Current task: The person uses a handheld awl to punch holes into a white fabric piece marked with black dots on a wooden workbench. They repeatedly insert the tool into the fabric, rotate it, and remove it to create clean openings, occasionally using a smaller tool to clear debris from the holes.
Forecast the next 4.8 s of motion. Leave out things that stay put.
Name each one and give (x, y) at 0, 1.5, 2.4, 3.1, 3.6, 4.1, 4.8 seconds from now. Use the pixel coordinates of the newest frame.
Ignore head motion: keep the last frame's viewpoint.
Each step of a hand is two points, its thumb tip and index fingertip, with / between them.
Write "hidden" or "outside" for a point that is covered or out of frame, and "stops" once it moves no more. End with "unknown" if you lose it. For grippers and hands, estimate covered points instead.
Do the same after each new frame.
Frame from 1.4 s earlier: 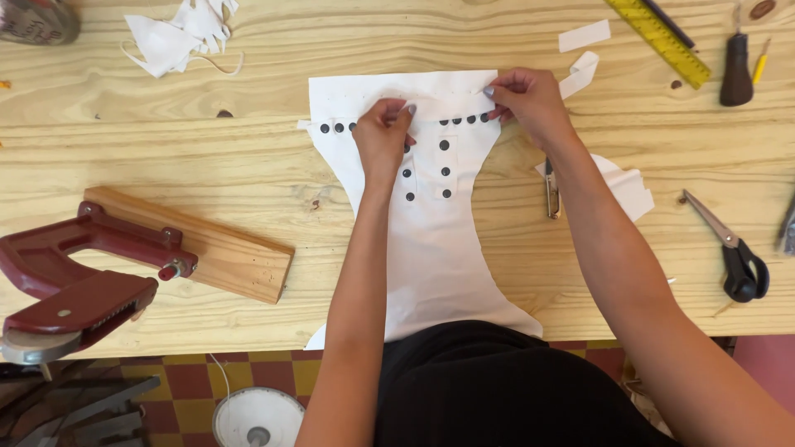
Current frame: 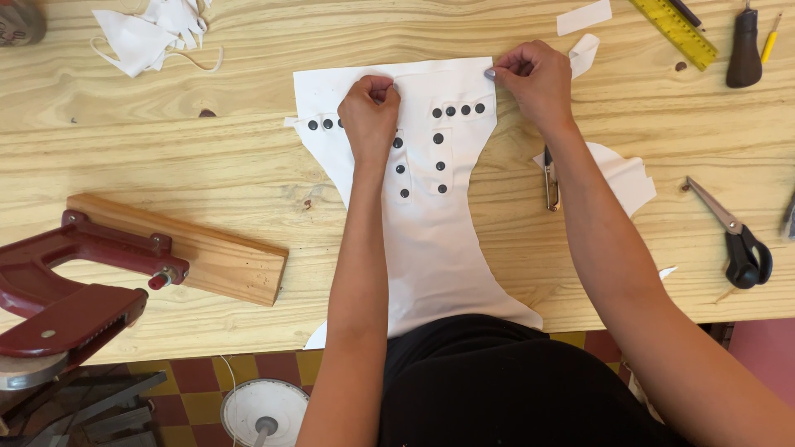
dark-handled awl: (744, 47) (744, 47) (744, 47) (744, 47) (769, 22) (529, 110) (522, 113)
small white fabric strip: (443, 86) (452, 85) (452, 85) (452, 85) (452, 85) (452, 85) (477, 79)
left hand: (389, 92)/(393, 88) (414, 118)/(405, 99) (420, 115)/(403, 94) (419, 123)/(408, 96) (428, 89)/(443, 68) (431, 75)/(443, 60) (464, 75)/(474, 53)
right hand: (489, 72)/(499, 71) (482, 113)/(480, 83) (481, 118)/(482, 88) (699, 42)/(702, 25) (762, 35)/outside (517, 113)/(525, 86) (520, 117)/(518, 96)

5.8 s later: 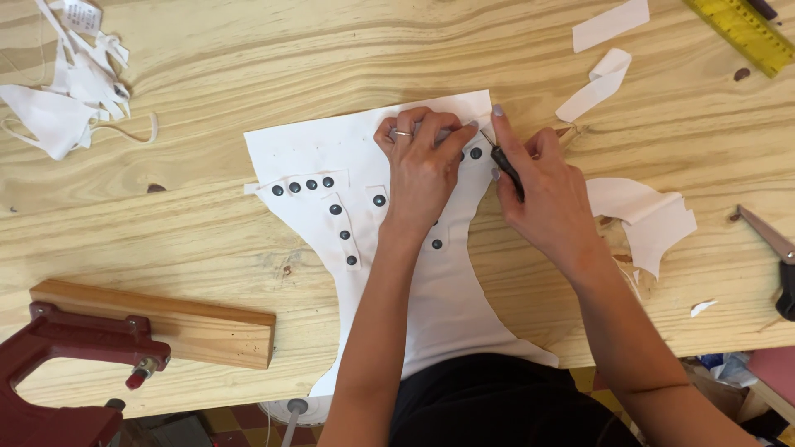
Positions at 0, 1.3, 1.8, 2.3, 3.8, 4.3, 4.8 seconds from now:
dark-handled awl: (506, 168) (505, 192) (525, 222) (527, 215) (524, 116) (527, 171) (502, 180)
small white fabric strip: (462, 120) (454, 133) (476, 177) (481, 175) (471, 126) stops
left hand: (460, 132)/(473, 133) (463, 153)/(470, 149) (487, 186)/(496, 162) (475, 185)/(495, 165) (458, 125)/(446, 142) stops
right hand: (506, 174)/(495, 110) (503, 193)/(489, 151) (504, 223)/(496, 175) (513, 218)/(505, 172) (492, 125)/(517, 86) (523, 178)/(513, 130) (507, 190)/(486, 149)

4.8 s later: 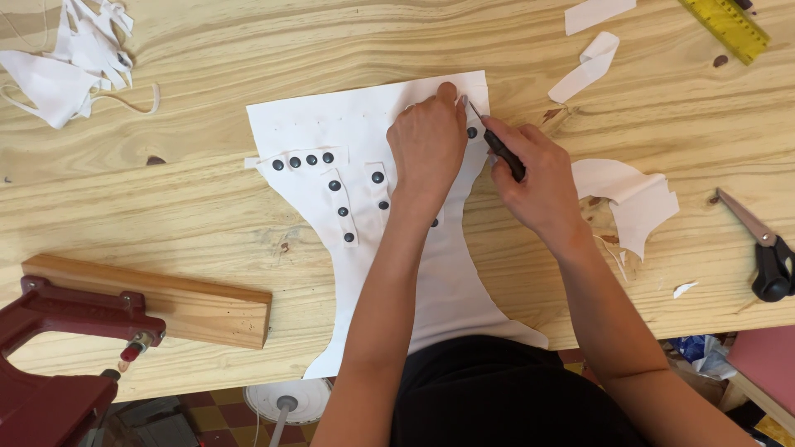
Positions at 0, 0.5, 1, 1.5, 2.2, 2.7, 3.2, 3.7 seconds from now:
dark-handled awl: (501, 149) (498, 145) (494, 149) (498, 164) outside outside outside outside
small white fabric strip: (467, 101) (467, 100) (472, 116) (484, 111) outside outside hidden hidden
left hand: (458, 101)/(446, 114) (459, 104)/(446, 114) (466, 123)/(475, 120) (480, 109)/(456, 83) outside outside outside outside
right hand: (504, 163)/(484, 122) (504, 157)/(477, 123) (493, 155)/(481, 127) (496, 169)/(488, 136) (568, 446)/(583, 429) outside outside outside

